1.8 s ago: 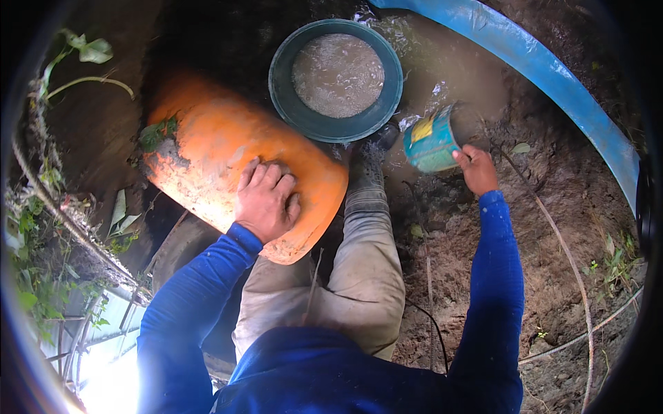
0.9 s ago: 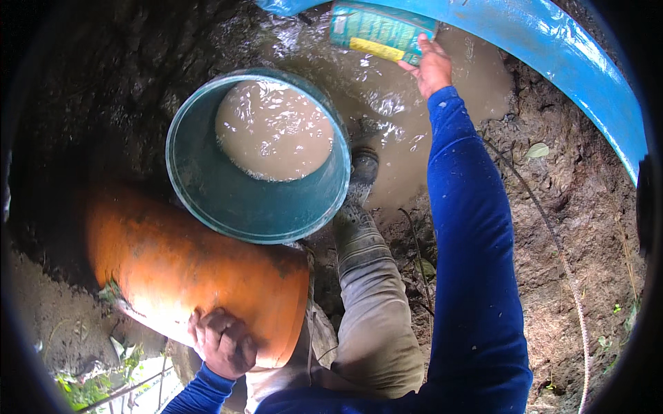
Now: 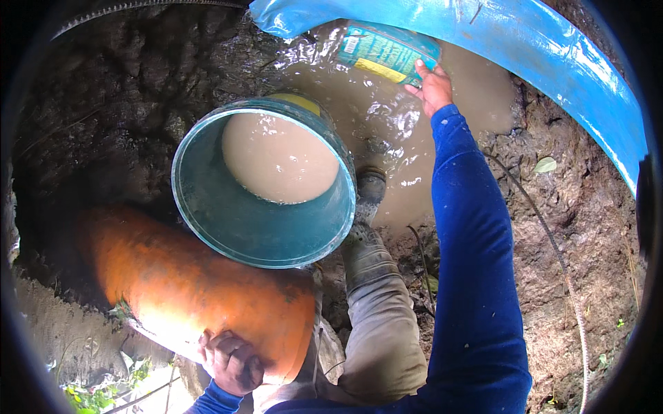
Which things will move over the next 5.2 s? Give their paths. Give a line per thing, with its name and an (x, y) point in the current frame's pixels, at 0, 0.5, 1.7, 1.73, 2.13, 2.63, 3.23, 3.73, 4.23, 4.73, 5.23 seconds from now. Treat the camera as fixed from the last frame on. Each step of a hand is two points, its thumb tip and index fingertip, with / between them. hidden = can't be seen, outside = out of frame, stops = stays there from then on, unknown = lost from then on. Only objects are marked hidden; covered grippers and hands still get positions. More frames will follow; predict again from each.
teal paint can with yellow label: (390, 54) (438, 67) (353, 304) (352, 303) (356, 292) (327, 266) (361, 288) (450, 181) (402, 53) (376, 39) (387, 44)
left hand: (254, 358)/(250, 350) (256, 354)/(253, 344) (278, 340)/(266, 326) (278, 340)/(267, 327) (277, 339)/(265, 326) (274, 339)/(263, 328) (268, 340)/(258, 327) (257, 344)/(249, 332) (253, 353)/(249, 343) stops
right hand: (416, 60)/(417, 57) (455, 81)/(461, 77) (372, 319)/(368, 310) (370, 318)/(366, 309) (334, 290)/(332, 269) (272, 242)/(279, 215) (374, 312)/(379, 297) (464, 192)/(466, 187) (443, 55)/(437, 52) (408, 42)/(419, 33) (409, 42)/(415, 38)

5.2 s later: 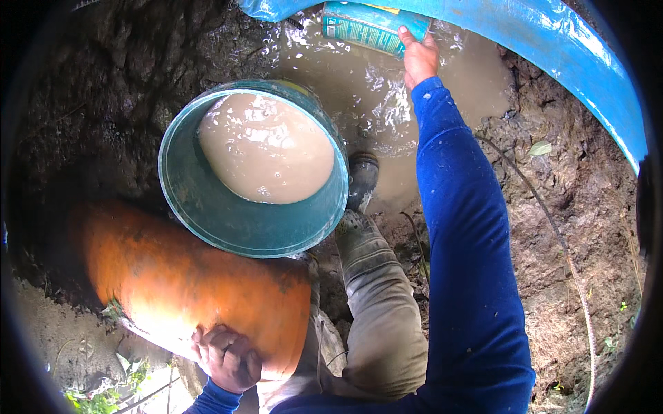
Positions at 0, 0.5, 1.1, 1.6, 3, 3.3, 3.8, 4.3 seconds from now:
teal paint can with yellow label: (376, 28) (398, 37) (473, 83) (423, 230) (363, 395) (358, 387) (441, 196) (409, 137)
left hand: (249, 353)/(244, 342) (248, 353)/(243, 345) (251, 344)/(243, 333) (260, 337)/(249, 324) (268, 327)/(255, 311) (266, 329)/(252, 316) (259, 337)/(249, 324) (253, 343)/(245, 331)
right hand: (398, 26)/(404, 21) (420, 36)/(427, 33) (473, 106)/(484, 101) (431, 271)/(439, 268) (297, 365)/(326, 356) (305, 362)/(334, 348) (432, 210)/(447, 210) (406, 168)/(408, 165)

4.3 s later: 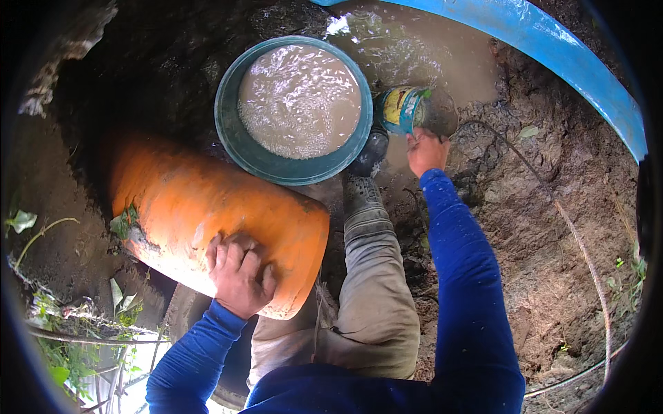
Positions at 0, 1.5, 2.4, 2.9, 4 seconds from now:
teal paint can with yellow label: (416, 112) (414, 48) (457, 90) (416, 181) (360, 199)
left hand: (266, 270)/(261, 252) (264, 280)/(259, 263) (272, 268)/(263, 252) (280, 256)/(271, 238) (285, 254)/(277, 235)
right hand: (412, 137)/(414, 135) (440, 48)/(443, 47) (465, 114)/(472, 117) (431, 219)/(435, 219) (361, 209)/(359, 202)

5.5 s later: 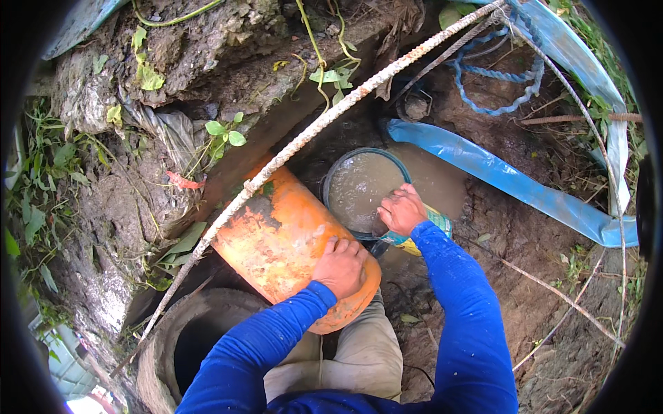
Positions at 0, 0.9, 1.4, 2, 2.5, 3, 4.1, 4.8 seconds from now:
teal paint can with yellow label: (423, 228) (422, 230) (449, 274) (378, 357) (258, 381) (138, 308) (81, 251) (98, 237)
left hand: (363, 270)/(360, 255) (360, 267)/(359, 250) (356, 282)/(356, 271) (323, 316)/(341, 313) (254, 346)/(260, 316) (124, 324)/(125, 299) (84, 275)/(85, 270) (96, 265)/(93, 258)
right hand: (380, 211)/(387, 209) (437, 223)/(444, 228) (456, 285)/(465, 290) (373, 408)/(385, 413) outside outside outside (318, 411)/(329, 396)

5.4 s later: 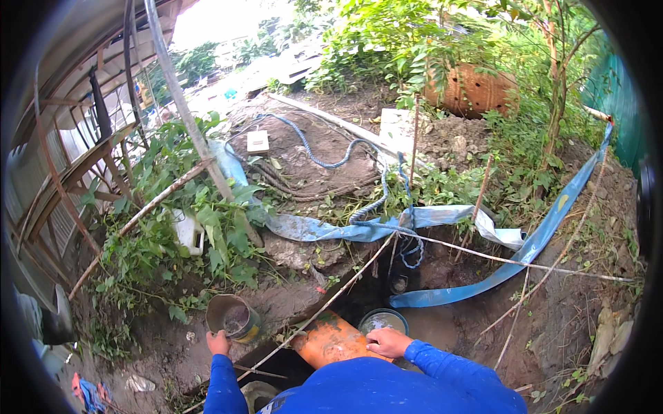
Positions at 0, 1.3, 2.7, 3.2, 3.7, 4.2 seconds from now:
teal paint can with yellow label: (234, 319) (237, 317) outside outside outside outside
left hand: (220, 330)/(216, 329) (226, 328)/(219, 326) outside outside unknown
right hand: (367, 348)/(370, 345) (366, 352)/(369, 348) (373, 341)/(373, 337) (373, 350)/(373, 346) (380, 353)/(379, 349) (379, 356)/(378, 353)

